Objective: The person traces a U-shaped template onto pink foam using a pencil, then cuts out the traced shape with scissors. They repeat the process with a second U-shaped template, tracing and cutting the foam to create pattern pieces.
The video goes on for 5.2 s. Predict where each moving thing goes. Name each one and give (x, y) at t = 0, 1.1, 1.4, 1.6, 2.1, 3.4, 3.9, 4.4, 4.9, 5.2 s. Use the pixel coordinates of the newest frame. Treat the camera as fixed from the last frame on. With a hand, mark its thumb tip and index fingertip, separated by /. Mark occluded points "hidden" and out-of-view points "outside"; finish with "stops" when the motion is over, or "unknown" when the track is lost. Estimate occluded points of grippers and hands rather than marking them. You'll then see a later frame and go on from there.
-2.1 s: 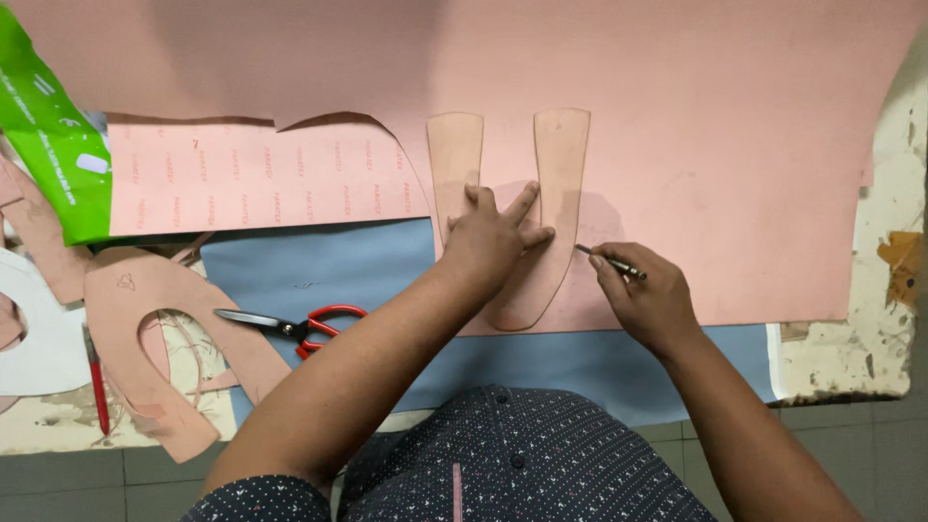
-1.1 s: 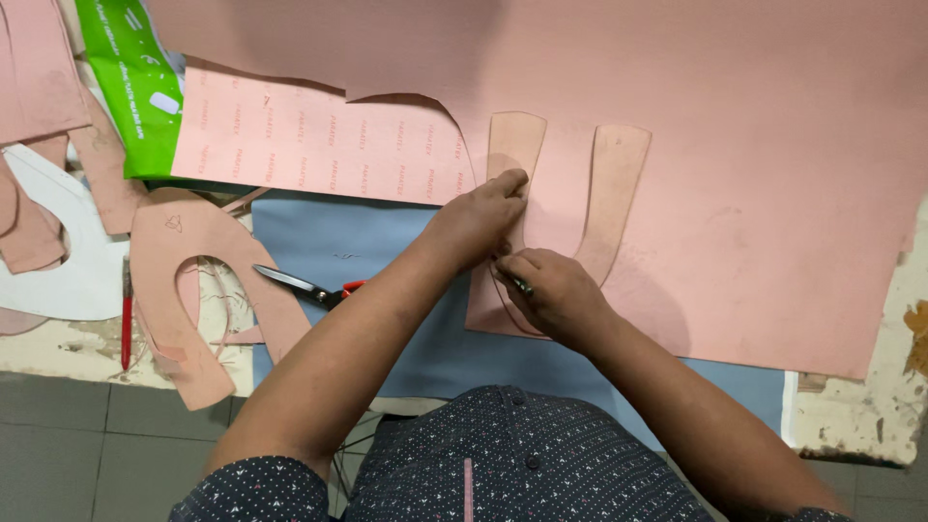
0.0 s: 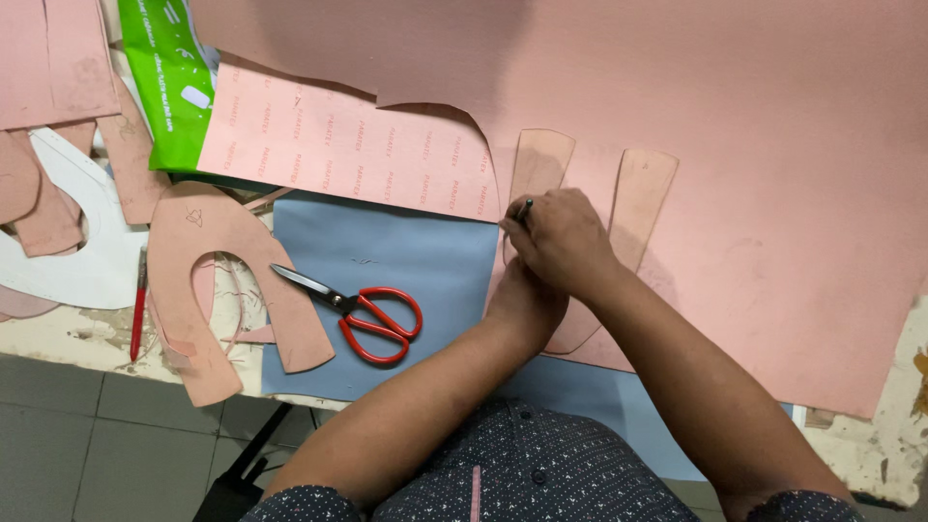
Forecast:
dark green pencil: (522, 212) (659, 259) (665, 268) (663, 269) (674, 267) (624, 238) (570, 189) (566, 195) stops
tan U-shaped template: (631, 232) (631, 232) (627, 237) (626, 237) (632, 238) (744, 258) stops
left hand: (551, 287)/(553, 262) (516, 281)/(510, 206) (503, 286)/(507, 207) (503, 287)/(505, 208) (504, 282)/(505, 207) (488, 232)/(488, 183) (488, 239)/(488, 187) stops
right hand: (501, 221)/(515, 225) (631, 261)/(642, 255) (628, 273)/(640, 258) (626, 274)/(639, 257) (631, 274)/(645, 264) (610, 224)/(584, 221) (551, 190)/(541, 175) (547, 197)/(539, 183) stops

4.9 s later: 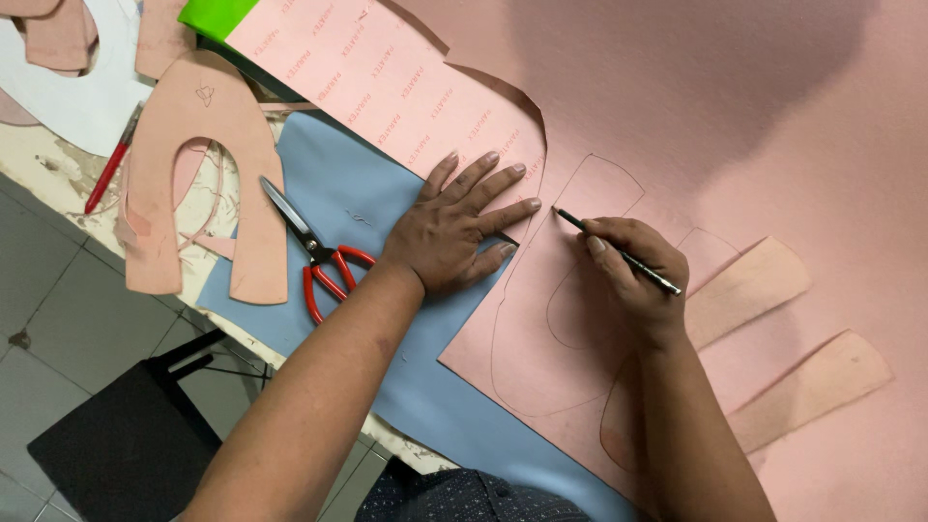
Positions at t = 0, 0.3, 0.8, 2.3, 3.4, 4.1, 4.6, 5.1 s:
dark green pencil: (616, 251) (616, 251) (610, 258) (594, 279) (591, 294) (579, 299) stops
right hand: (594, 240)/(590, 224) (593, 242)/(589, 226) (585, 251)/(580, 236) (574, 272)/(569, 256) (571, 287)/(566, 269) (561, 292)/(553, 275) (561, 298)/(551, 280) (562, 301)/(554, 282)

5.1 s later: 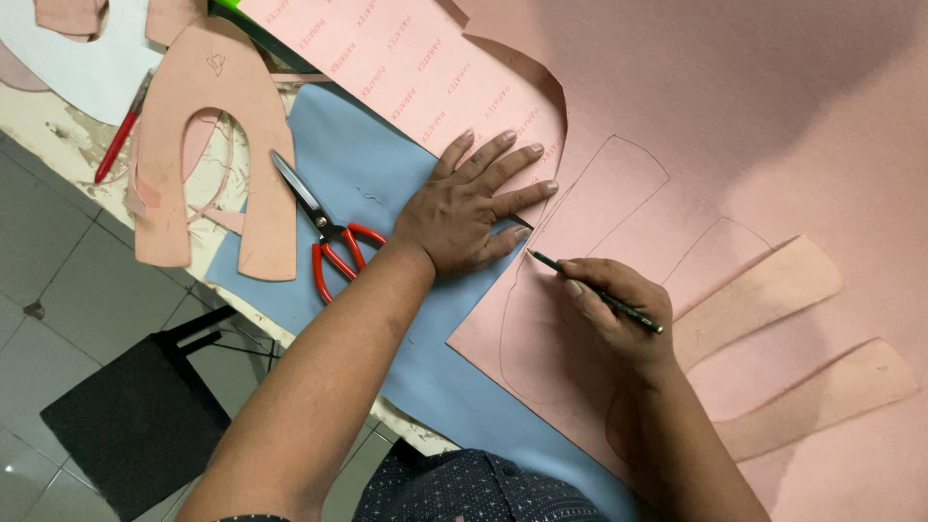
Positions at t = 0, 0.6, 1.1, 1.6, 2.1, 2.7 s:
dark green pencil: (596, 291) (588, 295) (586, 297) (588, 304) (583, 305) (581, 310)
right hand: (576, 288)/(569, 268) (568, 290)/(560, 274) (564, 292)/(557, 278) (568, 302)/(561, 282) (566, 304)/(555, 284) (562, 308)/(553, 292)

